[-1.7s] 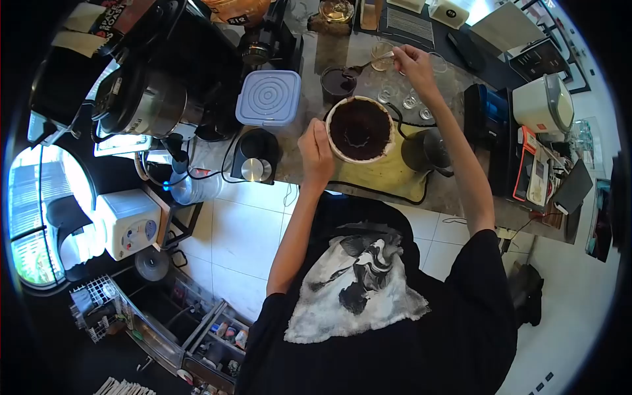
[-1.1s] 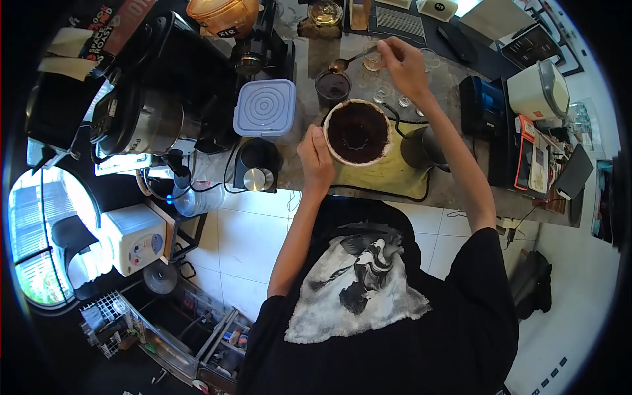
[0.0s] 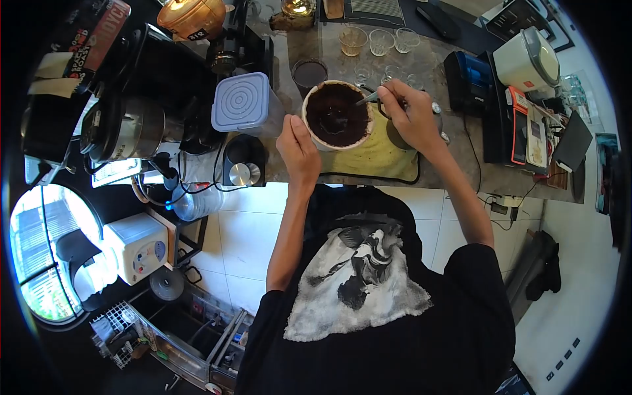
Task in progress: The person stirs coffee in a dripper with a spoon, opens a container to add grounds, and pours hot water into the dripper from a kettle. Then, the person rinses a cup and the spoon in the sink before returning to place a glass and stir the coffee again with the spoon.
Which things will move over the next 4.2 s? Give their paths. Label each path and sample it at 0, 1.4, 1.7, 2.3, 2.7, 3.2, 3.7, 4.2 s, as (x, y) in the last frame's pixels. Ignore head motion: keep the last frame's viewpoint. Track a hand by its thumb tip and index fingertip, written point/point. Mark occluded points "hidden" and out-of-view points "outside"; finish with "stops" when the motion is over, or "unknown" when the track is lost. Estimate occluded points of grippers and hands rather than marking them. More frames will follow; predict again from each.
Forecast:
long metal spoon: (361, 102) (332, 49) (321, 47) (333, 38) (355, 86) (352, 95) (344, 96) (341, 48)
right hand: (382, 94)/(386, 99) (355, 30)/(353, 42) (334, 34)/(341, 37) (363, 25)/(363, 35) (380, 63)/(383, 74) (360, 89)/(367, 90) (368, 67)/(371, 83) (368, 28)/(367, 41)

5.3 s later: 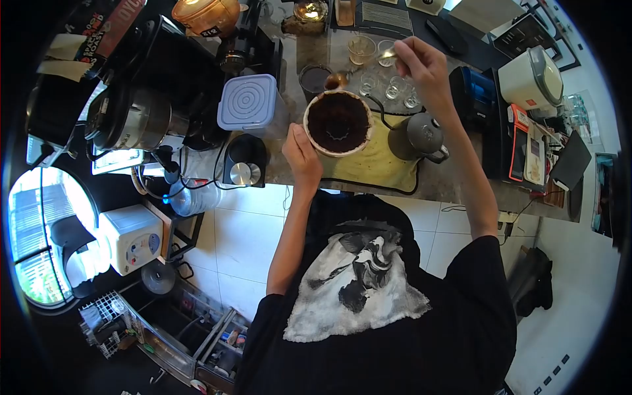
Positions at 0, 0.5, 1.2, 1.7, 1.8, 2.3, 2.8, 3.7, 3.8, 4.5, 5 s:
long metal spoon: (361, 67) (356, 106) (356, 104) (347, 61) (339, 62) (346, 45) (370, 93) (367, 113) (365, 115) (361, 77) (337, 58)
left hand: (298, 126)/(309, 138) (298, 126)/(308, 139) (300, 127)/(310, 137) (300, 127)/(311, 138) (300, 128)/(309, 140) (300, 128)/(311, 138) (300, 128)/(310, 140) (307, 134)/(316, 144) (308, 135)/(316, 144) (298, 135)/(313, 144) unknown
right hand: (397, 45)/(393, 57) (366, 103)/(372, 100) (389, 80)/(388, 94) (369, 44)/(368, 53) (360, 46)/(362, 52) (376, 33)/(372, 43) (402, 75)/(403, 85) (385, 101)/(388, 111) (387, 99)/(389, 112) (394, 54)/(391, 66) (355, 41)/(356, 48)

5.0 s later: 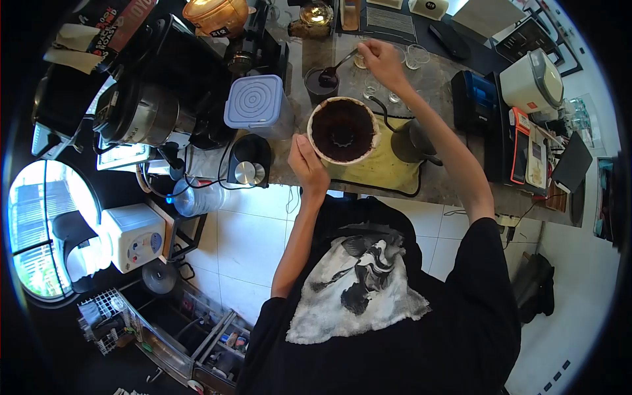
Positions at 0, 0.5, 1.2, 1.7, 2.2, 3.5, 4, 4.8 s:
long metal spoon: (342, 62) (344, 48) (371, 85) (361, 109) (363, 112) (337, 52) (366, 103) (368, 117)
right hand: (359, 46)/(360, 52) (369, 34)/(369, 40) (405, 62)/(401, 71) (371, 104)/(376, 103) (381, 94)/(383, 106) (357, 38)/(360, 42) (379, 94)/(386, 96) (398, 100)/(393, 111)

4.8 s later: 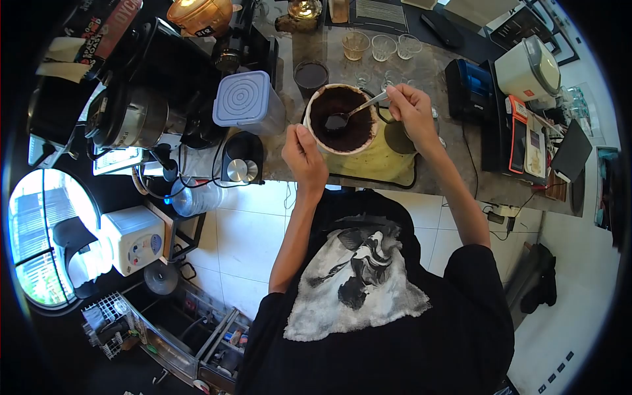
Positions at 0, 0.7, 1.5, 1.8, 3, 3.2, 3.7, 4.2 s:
long metal spoon: (359, 108) (338, 56) (350, 63) (353, 101) (340, 52) (332, 54) (345, 51) (355, 106)
white coffee dripper with filter: (342, 118) (329, 123) (329, 122) (334, 121) (328, 124) (327, 125) (327, 121) (341, 121)
left hand: (304, 126)/(311, 140) (288, 133)/(303, 142) (287, 131)/(304, 140) (291, 129)/(303, 140) (285, 133)/(302, 139) (285, 133)/(302, 139) (285, 128)/(299, 141) (303, 123)/(308, 138)
right hand: (389, 89)/(385, 101) (364, 38)/(362, 46) (391, 33)/(389, 48) (365, 93)/(372, 92) (364, 31)/(363, 41) (347, 35)/(349, 40) (381, 29)/(379, 40) (372, 99)/(378, 101)

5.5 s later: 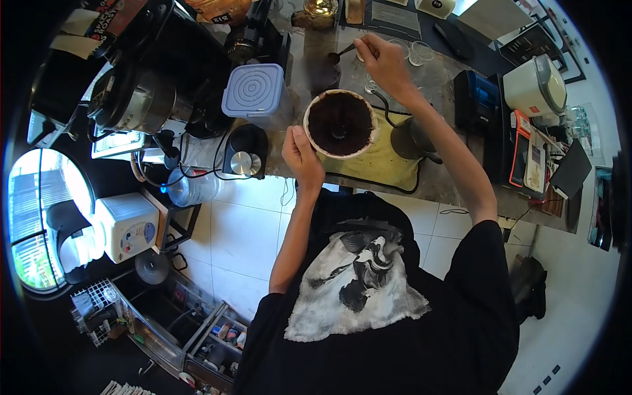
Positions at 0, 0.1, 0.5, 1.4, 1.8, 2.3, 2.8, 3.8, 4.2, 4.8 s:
long metal spoon: (344, 51) (344, 46) (366, 92) (374, 108) (359, 55) (347, 44) (376, 100) (367, 62) (338, 55) (340, 57)
white coffee dripper with filter: (340, 123) (339, 123) (343, 121) (357, 123) (344, 122) (343, 121) (353, 119) (344, 123) (338, 122) (339, 117)
left hand: (296, 127)/(310, 140) (297, 126)/(309, 139) (300, 122)/(310, 139) (316, 120)/(321, 138) (300, 126)/(312, 141) (300, 126)/(312, 139) (308, 122)/(318, 138) (298, 130)/(314, 139) (292, 130)/(309, 140) (294, 124)/(309, 134)
right hand: (356, 43)/(361, 47) (362, 38)/(367, 41) (389, 78)/(395, 80) (404, 90)/(401, 103) (389, 39)/(386, 52) (367, 35)/(370, 40) (387, 98)/(393, 98) (397, 45)/(394, 57) (353, 38)/(356, 43) (347, 45)/(351, 47)

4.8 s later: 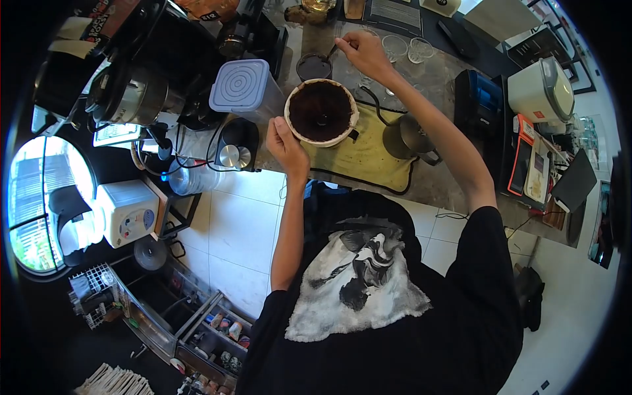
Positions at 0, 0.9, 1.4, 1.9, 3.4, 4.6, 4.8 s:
clear plastic container of coffee grounds: (253, 96) (253, 96) (256, 102) (246, 108) (254, 94) (260, 98) (262, 98)
blue square lid: (239, 86) (228, 88) (235, 88) (227, 90) (388, 136) stops
small scoop spoon: hidden hidden hidden hidden (255, 83) (244, 102) (247, 101)
left hand: (277, 119)/(293, 129) (271, 126)/(215, 124) (283, 112)/(232, 99) (274, 114)/(232, 100) (259, 118)/(225, 80) (268, 121)/(232, 75) (267, 122)/(234, 76)
right hand: (338, 40)/(343, 43) (236, 116)/(226, 71) (250, 116)/(224, 73) (233, 116)/(205, 86) (467, 149)/(487, 150) (259, 103)/(265, 100) (263, 95)/(272, 94)

